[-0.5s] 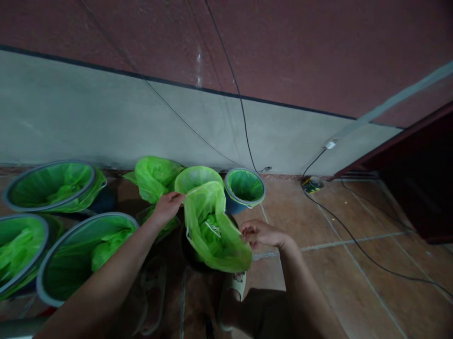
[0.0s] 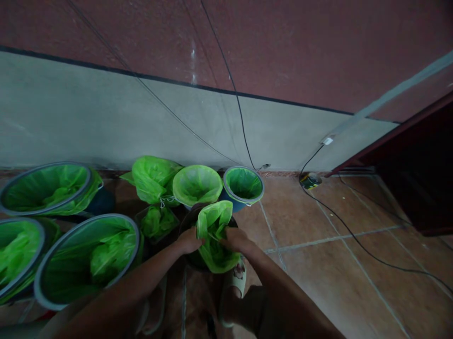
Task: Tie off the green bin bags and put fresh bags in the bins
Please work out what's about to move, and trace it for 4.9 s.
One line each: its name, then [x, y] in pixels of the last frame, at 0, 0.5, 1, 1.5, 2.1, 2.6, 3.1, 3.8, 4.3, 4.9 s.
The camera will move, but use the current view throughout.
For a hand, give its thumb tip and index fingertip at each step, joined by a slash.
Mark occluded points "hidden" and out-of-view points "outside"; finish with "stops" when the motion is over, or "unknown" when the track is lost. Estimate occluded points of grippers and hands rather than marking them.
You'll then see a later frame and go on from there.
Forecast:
green drawstring bin bag with rubbish: [217, 236] [209, 223] [211, 237] [212, 235] [208, 233] [203, 239] [201, 240] [202, 241] [206, 238] [207, 234]
left hand: [203, 240]/[200, 235] [183, 205]/[185, 213] [199, 224]/[197, 227] [192, 221]/[192, 228] [208, 200]/[211, 187] [219, 212]/[217, 223] [214, 207]/[213, 219] [211, 219]/[218, 216] [211, 216]/[214, 217] [211, 206]/[211, 215]
right hand: [222, 242]/[226, 240] [236, 234]/[235, 234] [228, 234]/[234, 238] [227, 223]/[225, 218] [243, 198]/[239, 188] [219, 209]/[217, 203] [216, 210]/[215, 212] [212, 218]/[209, 214] [216, 211]/[212, 216] [224, 207]/[217, 209]

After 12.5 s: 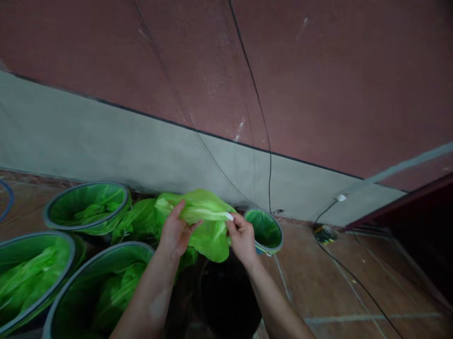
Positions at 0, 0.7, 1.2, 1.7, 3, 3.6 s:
empty green drawstring bin bag: [200, 221] [275, 308] [279, 280] [272, 284] [244, 278] [247, 289]
left hand: [186, 202]/[192, 200] [261, 283]/[261, 265] [235, 251]/[238, 242] [236, 245]/[234, 232] [226, 242]/[229, 226] unknown
right hand: [226, 219]/[223, 221] [283, 266]/[273, 263] [320, 270]/[308, 257] [300, 276]/[297, 251] [284, 275]/[281, 256] [284, 260]/[280, 259]

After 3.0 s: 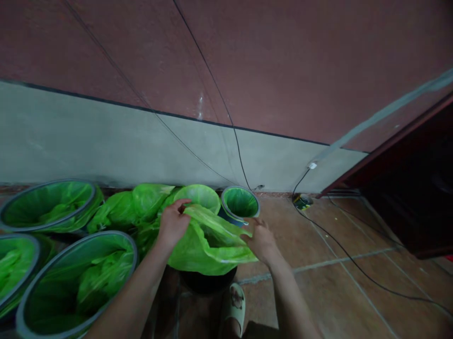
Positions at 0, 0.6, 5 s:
empty green drawstring bin bag: [208, 243] [210, 251] [211, 219]
right hand: [246, 235]/[245, 220] [243, 221]/[241, 222] [265, 232]/[264, 215]

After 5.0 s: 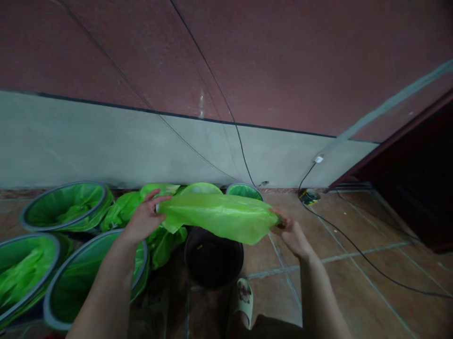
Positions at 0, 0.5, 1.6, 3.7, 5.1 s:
empty green drawstring bin bag: [216, 216] [219, 220] [184, 246] [217, 263] [220, 264]
right hand: [269, 228]/[268, 210] [283, 215]/[281, 214] unknown

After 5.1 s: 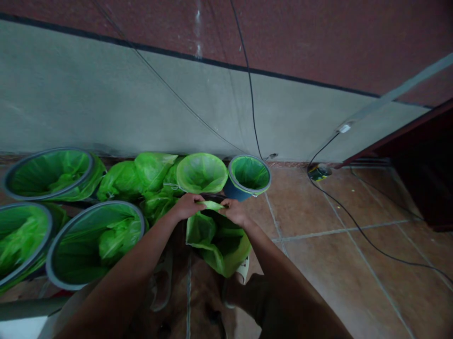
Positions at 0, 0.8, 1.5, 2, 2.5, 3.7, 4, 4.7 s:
left hand: [205, 206]/[205, 207] [196, 198]/[196, 199] [194, 203]/[194, 206] [199, 204]/[199, 204] [200, 206]/[202, 209] [191, 200]/[193, 202] [197, 199]/[199, 200] [199, 199]/[201, 199]
right hand: [218, 211]/[219, 210] [229, 214]/[232, 204] [240, 199]/[237, 203] unknown

